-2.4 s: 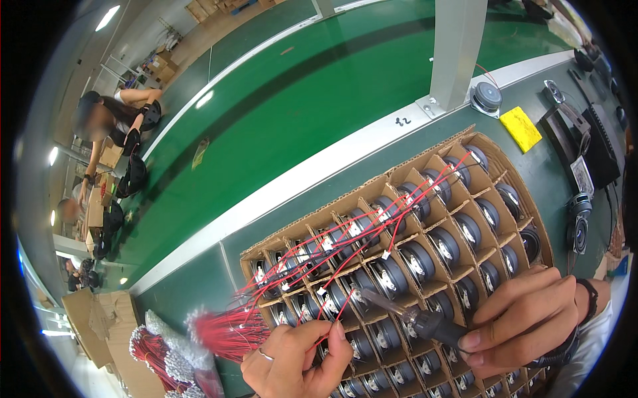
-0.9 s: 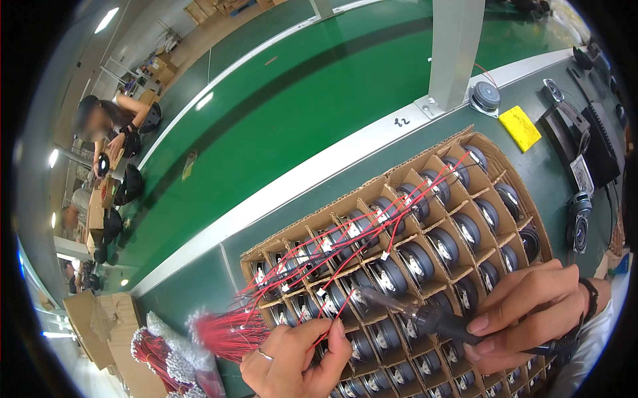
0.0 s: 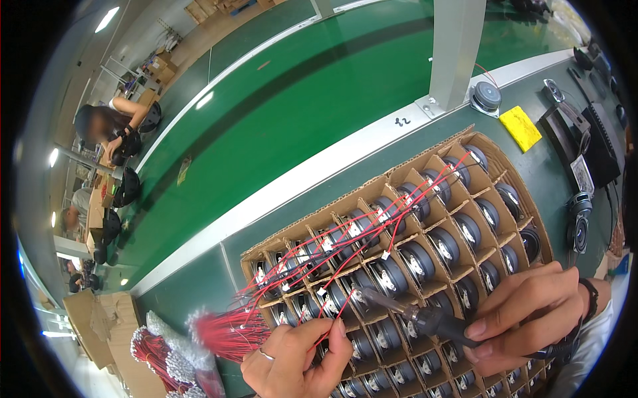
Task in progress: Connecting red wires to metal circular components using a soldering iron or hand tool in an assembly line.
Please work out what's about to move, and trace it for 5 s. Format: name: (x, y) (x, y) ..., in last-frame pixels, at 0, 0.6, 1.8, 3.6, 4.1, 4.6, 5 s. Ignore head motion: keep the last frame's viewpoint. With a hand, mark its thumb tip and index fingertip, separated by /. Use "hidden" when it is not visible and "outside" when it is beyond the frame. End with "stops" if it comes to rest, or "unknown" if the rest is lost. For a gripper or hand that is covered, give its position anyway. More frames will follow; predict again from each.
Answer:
right hand: (471, 359)/(481, 354) (470, 363)/(478, 359) (472, 360)/(481, 355) (471, 348)/(488, 345) (471, 347)/(490, 344) stops

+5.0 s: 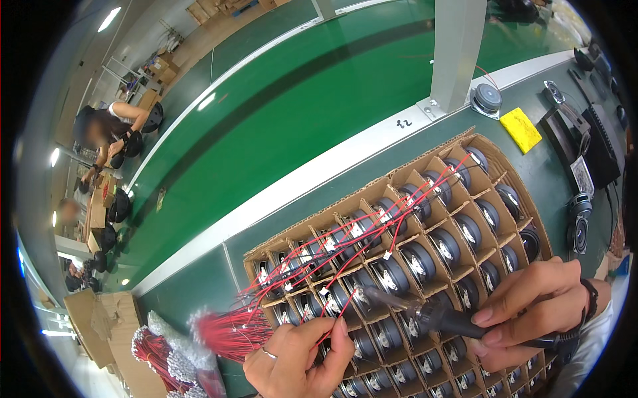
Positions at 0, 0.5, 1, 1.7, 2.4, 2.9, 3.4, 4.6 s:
black soldering iron: (446, 319) (446, 318) (447, 318) (447, 320) (447, 320) (448, 320) (449, 321) (463, 314)
right hand: (471, 346)/(492, 340) (471, 347)/(490, 339) (471, 346)/(492, 338) (470, 344)/(490, 339) (469, 347)/(489, 338) (470, 342)/(489, 338) (471, 344)/(490, 339) (483, 343)/(511, 337)

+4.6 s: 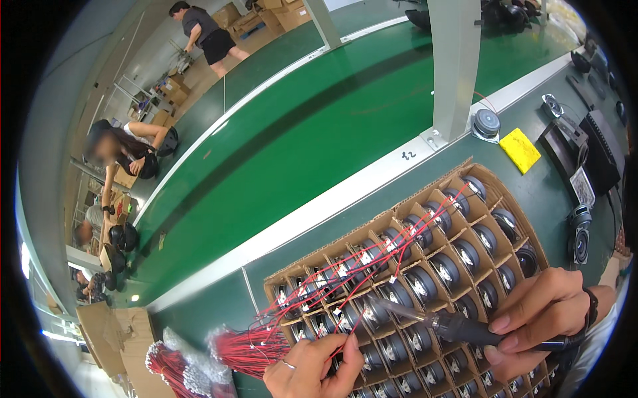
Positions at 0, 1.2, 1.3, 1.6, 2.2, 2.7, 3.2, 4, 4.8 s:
black soldering iron: (460, 328) (461, 330) (461, 330) (462, 329) (461, 329) (465, 329) (460, 329) (455, 338) (451, 345)
red and black lead wire: (352, 333) (349, 332) (349, 332) (349, 332) (344, 335) (336, 340) (340, 344) (347, 337) (349, 339)
left hand: (353, 337)/(344, 338) (351, 337)/(343, 338) (351, 337)/(342, 337) (351, 338)/(342, 338) (353, 342)/(338, 334) (342, 355)/(349, 349) (346, 356)/(348, 350) (353, 343)/(357, 342) (356, 342)/(360, 344)
right hand: (479, 353)/(503, 347) (479, 354)/(502, 345) (479, 355)/(502, 345) (478, 356)/(502, 344) (479, 354)/(502, 345) (480, 354)/(505, 345) (479, 357)/(505, 346) (477, 365)/(498, 356) (476, 376)/(489, 363)

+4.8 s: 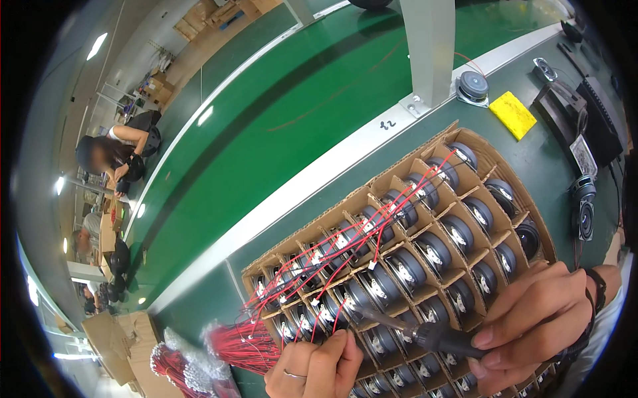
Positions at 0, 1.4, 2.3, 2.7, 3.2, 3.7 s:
right hand: (472, 374)/(485, 363) (468, 370)/(492, 359) (467, 376)/(489, 366) (468, 378)/(490, 365) (461, 374)/(477, 369) (464, 387)/(480, 370)

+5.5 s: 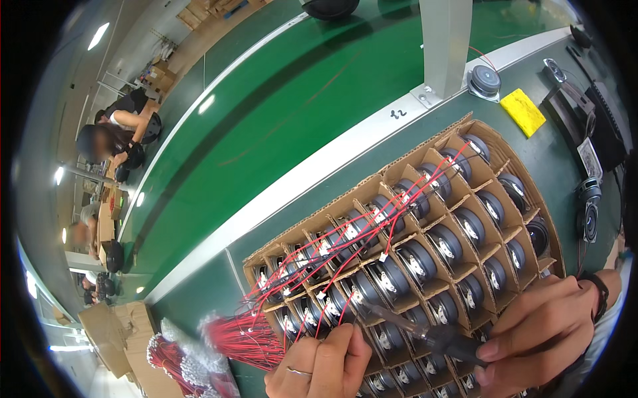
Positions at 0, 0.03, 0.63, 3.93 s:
black soldering iron: (453, 343) (455, 344) (456, 348) (451, 359)
right hand: (477, 390)/(495, 372) (476, 391)/(493, 374) (479, 387)/(492, 377) (485, 380)/(482, 392)

